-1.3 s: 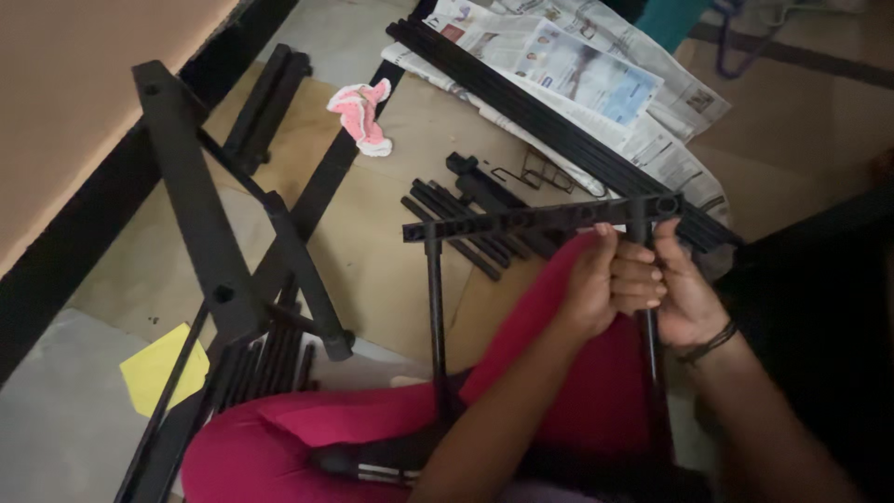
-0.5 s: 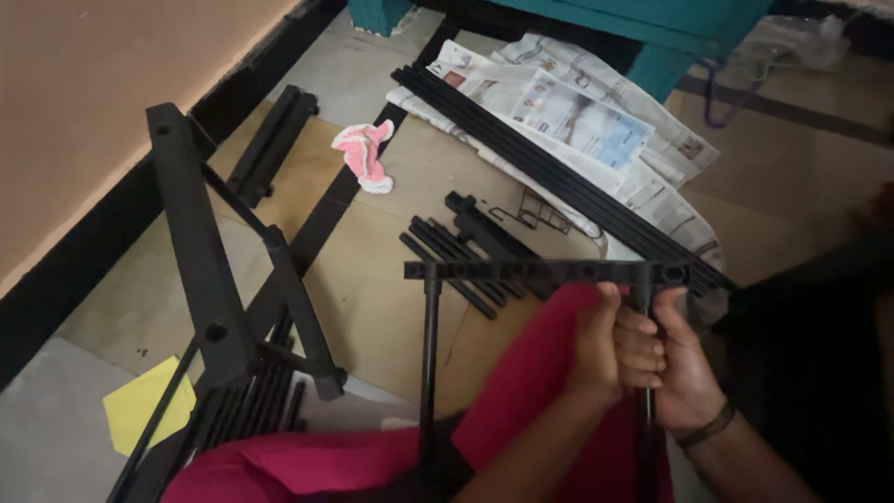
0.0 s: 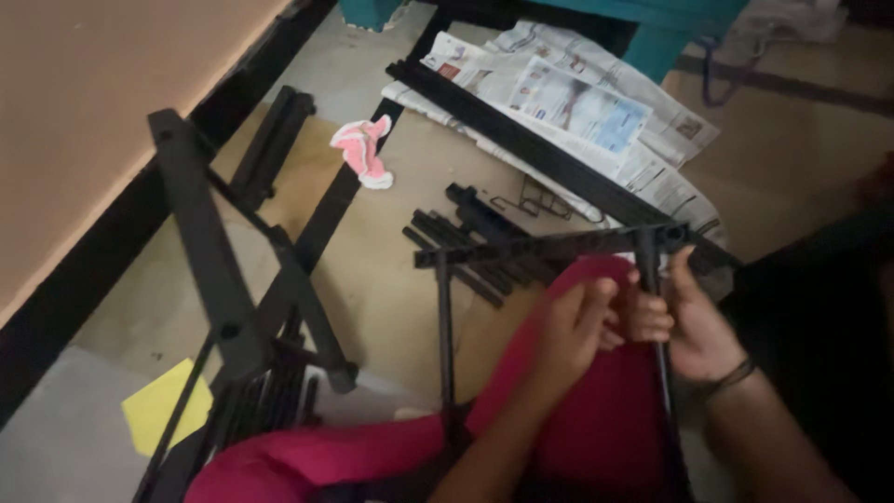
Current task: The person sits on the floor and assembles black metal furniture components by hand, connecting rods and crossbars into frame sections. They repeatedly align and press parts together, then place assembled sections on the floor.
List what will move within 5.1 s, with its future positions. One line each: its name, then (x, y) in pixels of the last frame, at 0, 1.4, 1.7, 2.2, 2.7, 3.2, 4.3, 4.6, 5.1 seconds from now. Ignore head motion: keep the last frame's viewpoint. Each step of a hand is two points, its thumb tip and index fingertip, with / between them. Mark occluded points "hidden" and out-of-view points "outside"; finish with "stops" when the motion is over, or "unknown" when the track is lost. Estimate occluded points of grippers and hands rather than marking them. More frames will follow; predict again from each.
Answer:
black plastic crossbar with holes: (552, 246) (598, 273) (599, 276) (584, 276) (573, 274) (582, 264) (582, 278) (551, 262) (552, 266)
black base bar with two rods: (559, 489) outside outside outside (570, 460) (585, 482) outside outside outside
left hand: (602, 288)/(615, 302) (466, 306)/(466, 306) (466, 290)/(483, 307) (448, 293)/(478, 317) (427, 281)/(458, 314) (444, 293)/(476, 311) (629, 304)/(643, 303) (630, 276)/(645, 287) (611, 265)/(625, 303)
right hand: (688, 247)/(634, 280) (512, 290)/(480, 315) (517, 290)/(485, 315) (496, 290)/(480, 323) (506, 285)/(477, 334) (490, 289)/(458, 310) (708, 285)/(685, 322) (693, 268)/(671, 314) (658, 267)/(628, 298)

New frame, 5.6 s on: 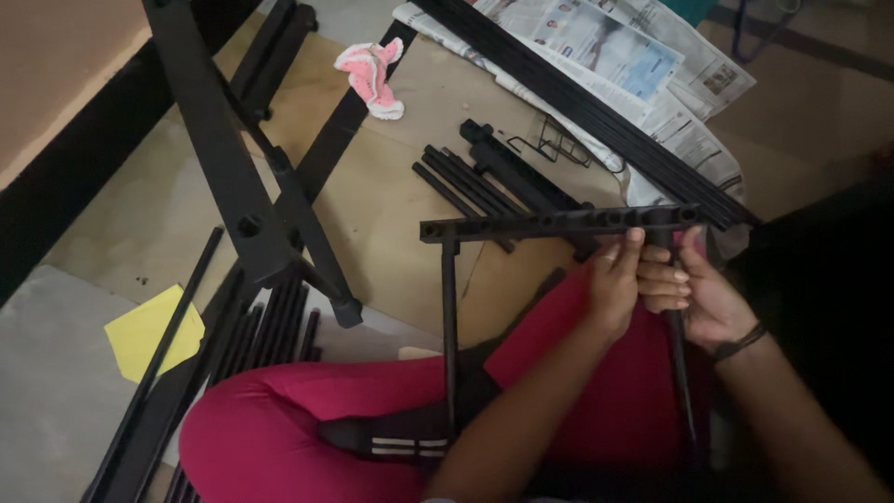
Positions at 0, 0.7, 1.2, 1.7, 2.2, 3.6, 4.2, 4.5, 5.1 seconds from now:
black plastic crossbar with holes: (559, 224) (591, 198) (607, 174) (609, 171) (592, 139) (592, 139) (592, 139) (592, 139) (559, 101)
black base bar with two rods: (576, 482) (573, 455) (568, 423) (570, 421) (575, 424) (627, 371) (470, 268) (463, 251) (468, 249)
left hand: (632, 234)/(649, 254) (625, 229)/(657, 262) (629, 225)/(650, 237) (632, 218)/(652, 238) (636, 213)/(653, 230) (434, 258)/(447, 238) (372, 217)/(374, 219) (371, 215)/(372, 216) (430, 272)/(350, 260)
right hand: (688, 229)/(665, 262) (682, 228)/(663, 265) (685, 230)/(668, 266) (685, 224)/(668, 263) (742, 201)/(686, 262) (888, 139)/(817, 168) (598, 202)/(587, 192) (605, 163)/(577, 161) (548, 149)/(570, 150)

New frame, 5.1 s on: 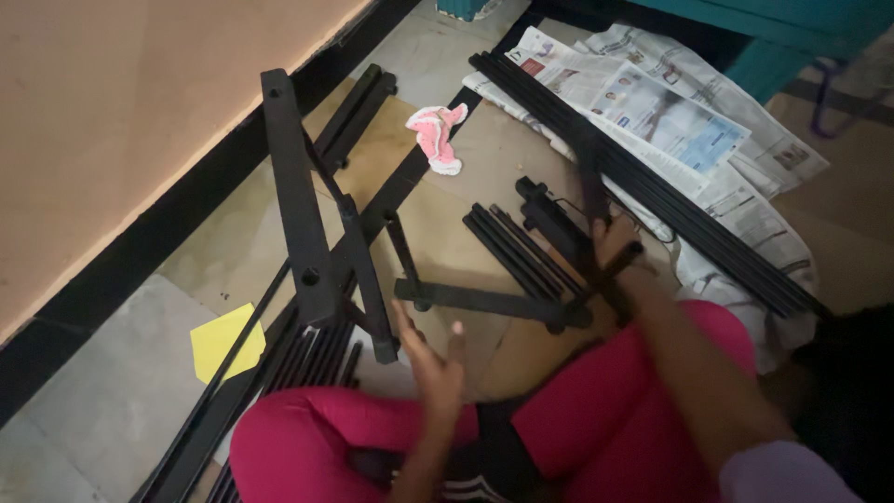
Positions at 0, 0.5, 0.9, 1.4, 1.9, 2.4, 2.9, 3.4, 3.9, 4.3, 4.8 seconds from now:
black plastic crossbar with holes: (591, 184) hidden (707, 258) outside hidden (341, 300) (252, 305) (333, 302) (416, 358) (365, 322) (364, 301)
black base bar with two rods: (489, 302) (489, 302) (489, 302) (505, 310) (506, 306) (522, 333) (495, 332) (506, 321) (476, 278) (453, 229) (426, 222)
left hand: (461, 322)/(395, 302) (577, 307)/(601, 279) (566, 299)/(530, 271) (587, 307)/(567, 250) (590, 312)/(569, 244) (410, 363)/(352, 294) (408, 367)/(353, 286) (436, 361)/(400, 288) (466, 398)/(455, 351) (431, 381)/(418, 346) (414, 360)/(399, 343)
right hand: (595, 214)/(618, 216) (734, 354)/(670, 315) (626, 306)/(649, 265) (588, 276)/(595, 262) (586, 278)/(597, 255) (430, 316)/(450, 270) (391, 265)/(387, 268) (415, 294)/(423, 272) (496, 306)/(502, 287) (440, 245)/(457, 223) (430, 253)/(428, 214)

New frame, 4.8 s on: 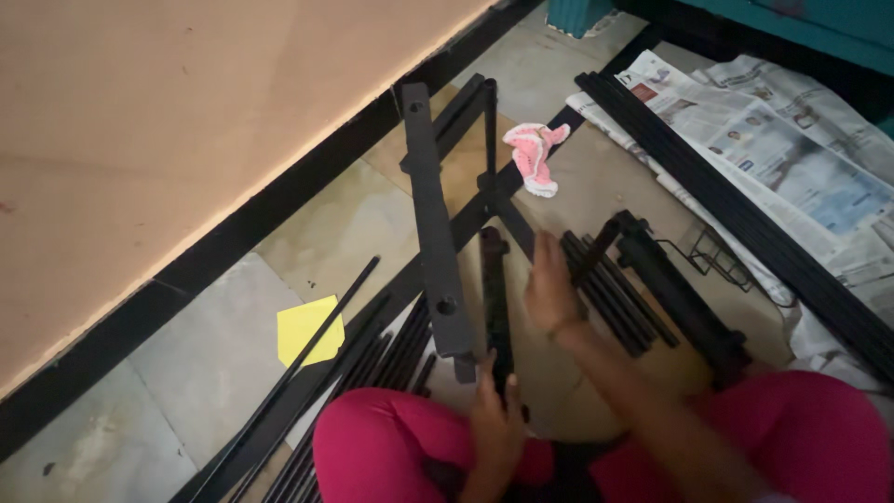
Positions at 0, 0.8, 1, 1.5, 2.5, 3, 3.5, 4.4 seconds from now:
black plastic crossbar with holes: (497, 319) (522, 382) (520, 379) (521, 360) (706, 446) (680, 314) (585, 297) (608, 287)
black base bar with two rods: (522, 235) (522, 235) (535, 247) (552, 277) (661, 362) (661, 362) (661, 362) (675, 323)
left hand: (511, 379)/(493, 358) (537, 429)/(521, 403) (540, 427)/(522, 396) (544, 428)/(517, 397) (563, 449)/(629, 428) (764, 381)/(640, 268) (627, 361)/(544, 278) (652, 423)/(596, 339)
right hand: (536, 272)/(541, 233) (582, 346)/(605, 307) (562, 315)/(587, 282) (566, 342)/(587, 314) outside/(820, 353) (718, 496)/(741, 422) (603, 286)/(600, 264) (592, 314)/(581, 312)

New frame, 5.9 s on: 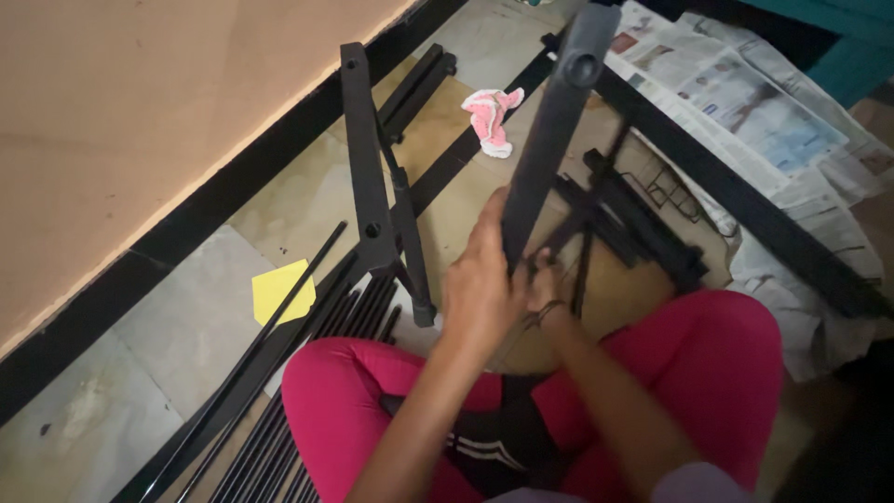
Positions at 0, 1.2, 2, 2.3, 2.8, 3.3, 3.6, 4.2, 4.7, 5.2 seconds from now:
black plastic crossbar with holes: (552, 140) (526, 126) (527, 178) (509, 178) (494, 193) (552, 234) (573, 229) (554, 212) (529, 190) (573, 240)
black base bar with two rods: (556, 240) (550, 287) (559, 288) (549, 291) (522, 281) (540, 276) (538, 274) (518, 275) (543, 302) (543, 302)
left hand: (526, 264)/(496, 187) (509, 226)/(485, 154) (511, 268)/(495, 203) (500, 277)/(474, 208) (484, 298)/(453, 231) (534, 289)/(539, 241) (560, 279)/(557, 227) (558, 256)/(552, 210) (573, 230)/(539, 178) (613, 341)/(600, 297)
right hand: (545, 241)/(525, 252) (529, 278)/(520, 279) (639, 257)/(641, 224) (616, 267)/(617, 251) (582, 262)/(591, 249) (585, 257)/(589, 243) (587, 259)/(591, 245) (577, 264)/(598, 229) (717, 257)/(664, 245) (749, 236)/(707, 246)

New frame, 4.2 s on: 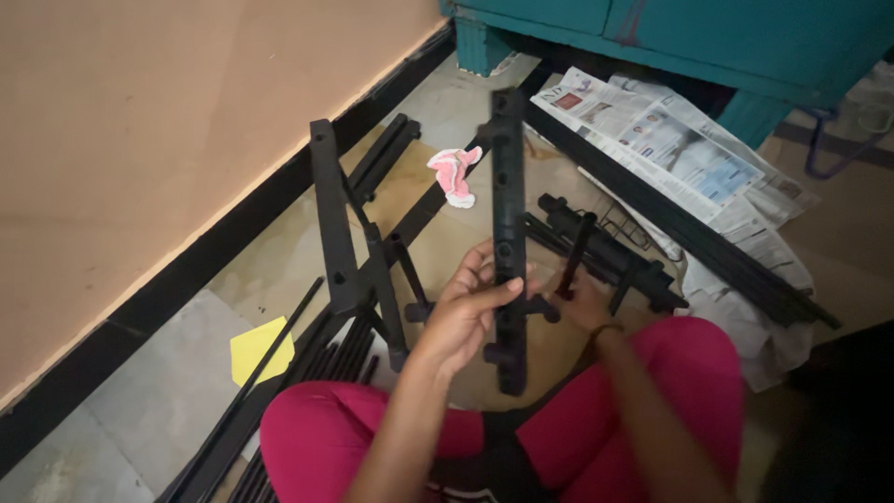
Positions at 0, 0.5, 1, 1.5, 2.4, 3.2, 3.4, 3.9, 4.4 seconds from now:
black plastic crossbar with holes: (510, 245) (487, 227) (535, 271) (517, 229) (506, 215) (502, 216) (501, 214) (501, 224) (515, 227)
left hand: (516, 284)/(509, 243) (525, 259)/(493, 216) (564, 355)/(552, 317) (558, 247)/(554, 203) (539, 228)/(562, 194) (536, 230)/(560, 195) (531, 233)/(558, 196) (511, 248)/(538, 202) (509, 252)/(511, 203)
right hand: (547, 296)/(563, 261) (658, 277)/(614, 270) (684, 258)/(652, 269) (669, 239)/(643, 221) (564, 265)/(565, 257) (564, 267)/(565, 259) (563, 268)/(567, 261) (514, 298)/(521, 280) (416, 275)/(435, 264)

